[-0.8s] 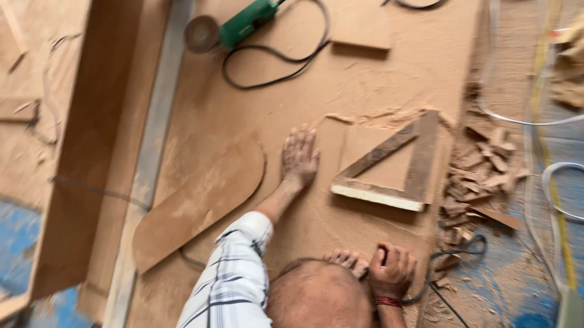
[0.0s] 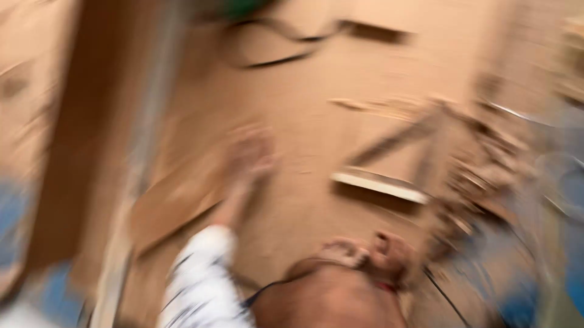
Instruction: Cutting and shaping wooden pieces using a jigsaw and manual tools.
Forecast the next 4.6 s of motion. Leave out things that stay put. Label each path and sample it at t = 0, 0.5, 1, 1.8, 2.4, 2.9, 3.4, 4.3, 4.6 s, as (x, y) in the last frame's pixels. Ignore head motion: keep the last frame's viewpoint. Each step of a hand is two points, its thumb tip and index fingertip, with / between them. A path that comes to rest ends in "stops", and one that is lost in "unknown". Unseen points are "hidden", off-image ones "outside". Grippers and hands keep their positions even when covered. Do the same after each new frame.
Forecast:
long wooden board with rounded corners: (190, 196) (226, 185) (231, 211) (337, 215) (312, 192) (366, 199) (342, 223) (369, 203) (357, 188)
left hand: (273, 175)/(252, 143) (226, 186)/(200, 138) (220, 194)/(208, 175) (325, 203)/(331, 193) (287, 194)/(296, 179) (329, 189)/(340, 183) (305, 239)/(343, 222) (332, 229)/(378, 206) (345, 223)/(379, 200)
right hand: (385, 260)/(386, 256) (380, 232)/(380, 227) (379, 235)/(380, 229) (380, 233)/(382, 226) (375, 230)/(378, 223) (376, 229)/(381, 224) (418, 245)/(400, 243) (454, 247)/(473, 235) (449, 261)/(472, 254)

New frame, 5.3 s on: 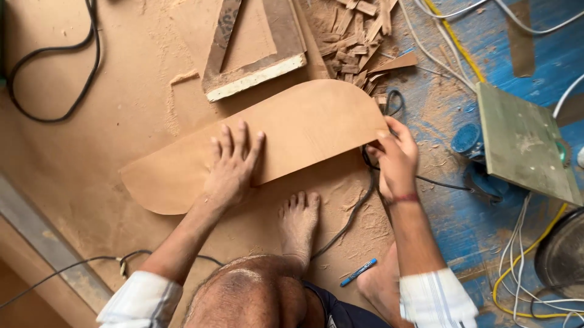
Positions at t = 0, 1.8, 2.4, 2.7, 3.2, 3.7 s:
long wooden board with rounded corners: (255, 144) (291, 128) stops
wooden triangular try square: (254, 44) (256, 45) (306, 121) (320, 135) (319, 110) (325, 109)
left hand: (239, 179)/(258, 132) (260, 106)/(247, 76) (299, 173)/(292, 151) (319, 190)/(314, 161) (321, 170)/(322, 140) (310, 106)/(293, 79)
right hand: (382, 133)/(386, 118) (333, 111)/(331, 116) (397, 142)/(383, 148) (397, 129)/(379, 134) (390, 122)/(379, 135) (392, 129)/(384, 134)

